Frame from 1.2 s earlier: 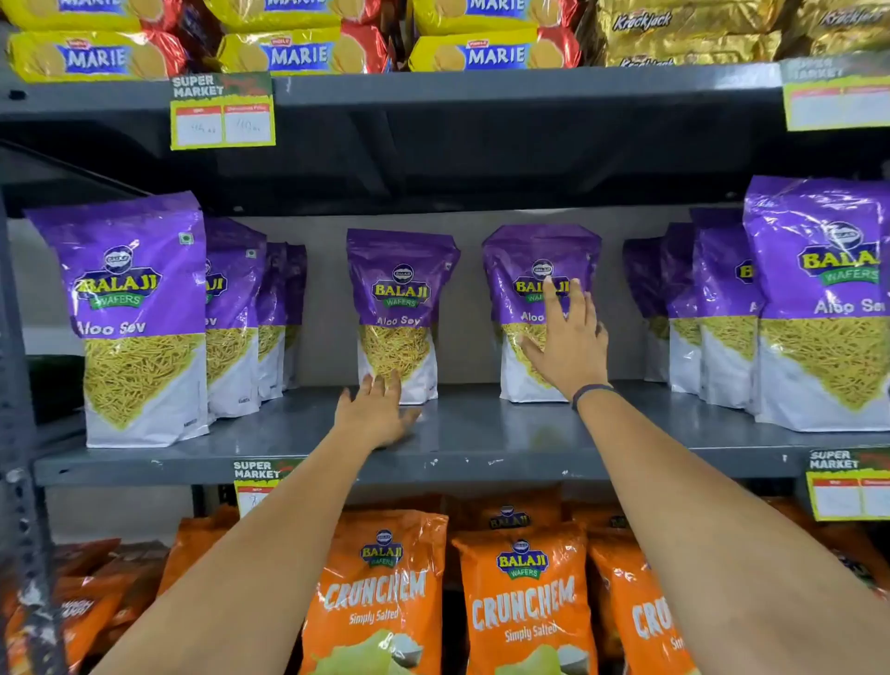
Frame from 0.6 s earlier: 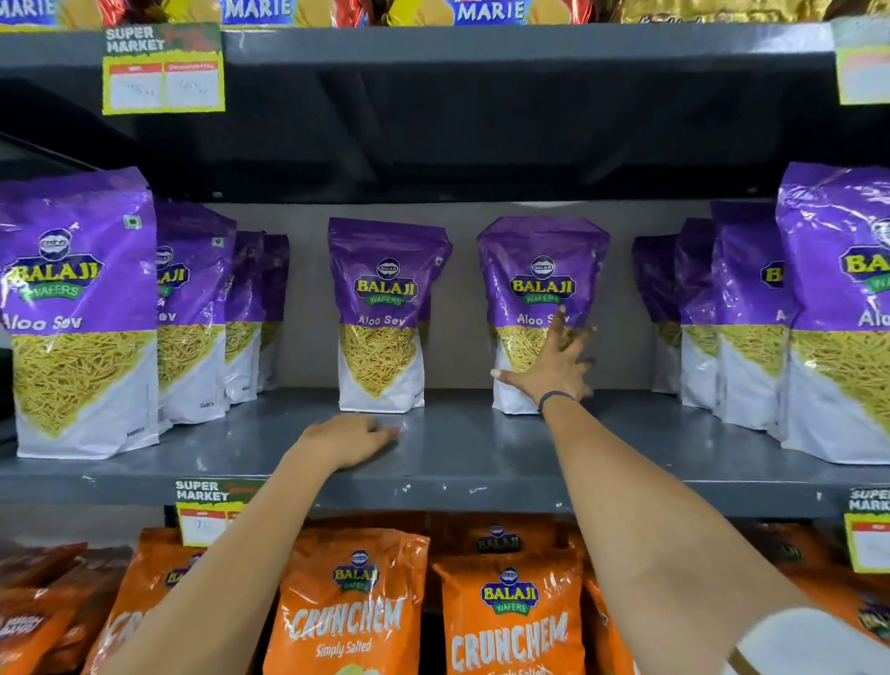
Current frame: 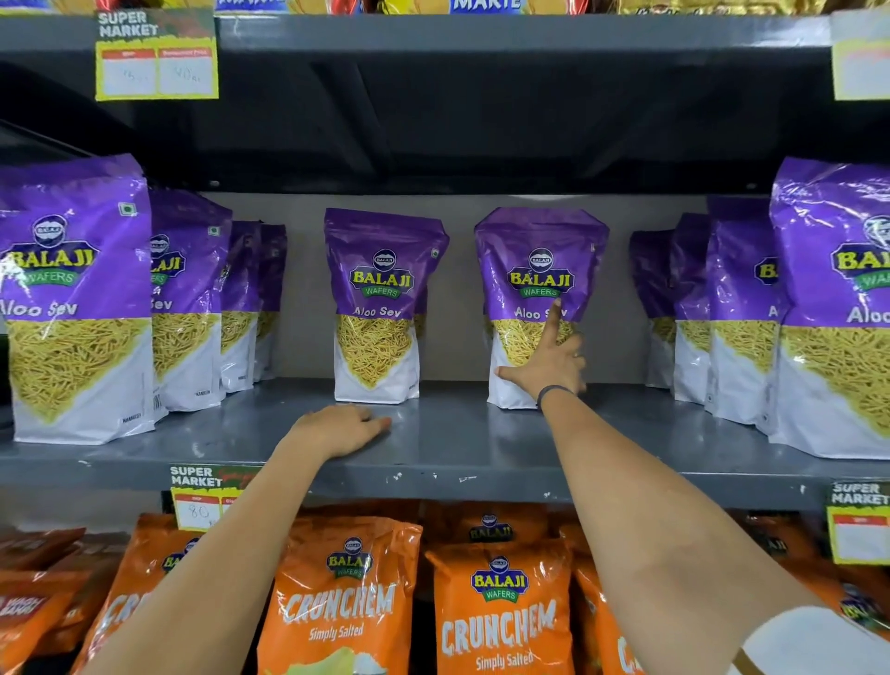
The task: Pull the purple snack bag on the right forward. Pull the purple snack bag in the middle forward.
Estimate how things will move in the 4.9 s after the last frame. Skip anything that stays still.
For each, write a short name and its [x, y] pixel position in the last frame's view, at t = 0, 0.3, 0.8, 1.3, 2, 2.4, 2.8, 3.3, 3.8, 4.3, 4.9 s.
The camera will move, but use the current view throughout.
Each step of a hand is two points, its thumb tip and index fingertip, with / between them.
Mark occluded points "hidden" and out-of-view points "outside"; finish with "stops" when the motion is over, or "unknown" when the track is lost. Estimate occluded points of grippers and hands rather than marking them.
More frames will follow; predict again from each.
purple Balaji Aloo Sev bag: [538, 306] [545, 306] [555, 308] [563, 307] [576, 307] stops
left hand: [387, 415]/[373, 423] [386, 416]/[371, 423] [384, 415]/[366, 429] [385, 417]/[365, 431] [386, 416]/[368, 428] [382, 416]/[369, 426] [370, 413]/[363, 424] [284, 400]/[277, 397] [286, 415]/[290, 417] [284, 413]/[290, 418] [272, 413]/[279, 417]
right hand: [498, 373]/[560, 302] [501, 377]/[567, 302] [507, 386]/[577, 307] [513, 393]/[589, 309] [519, 400]/[603, 311] [521, 399]/[604, 331] [521, 409]/[566, 360] [367, 347]/[397, 292] [320, 360]/[386, 296] [333, 366]/[388, 303] [318, 376]/[379, 305]

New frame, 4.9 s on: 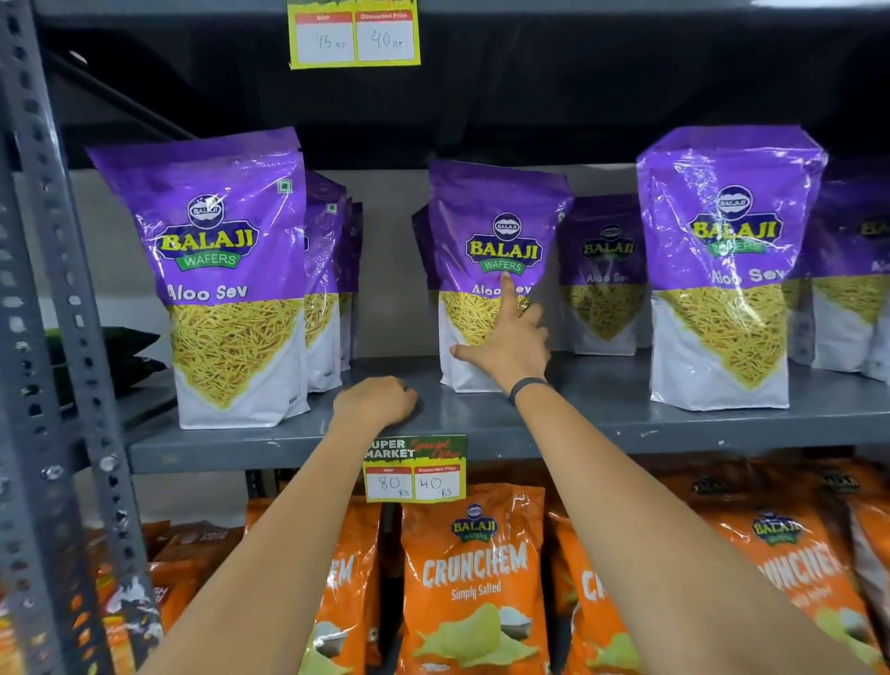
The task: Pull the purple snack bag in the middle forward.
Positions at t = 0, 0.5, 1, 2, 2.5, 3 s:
purple Balaji Aloo Sev bag: [496, 278] [505, 276] stops
right hand: [453, 348]/[508, 276] [457, 357]/[521, 278] [462, 366]/[531, 275] [492, 405]/[502, 346] [488, 394]/[497, 339] [482, 395]/[494, 339]

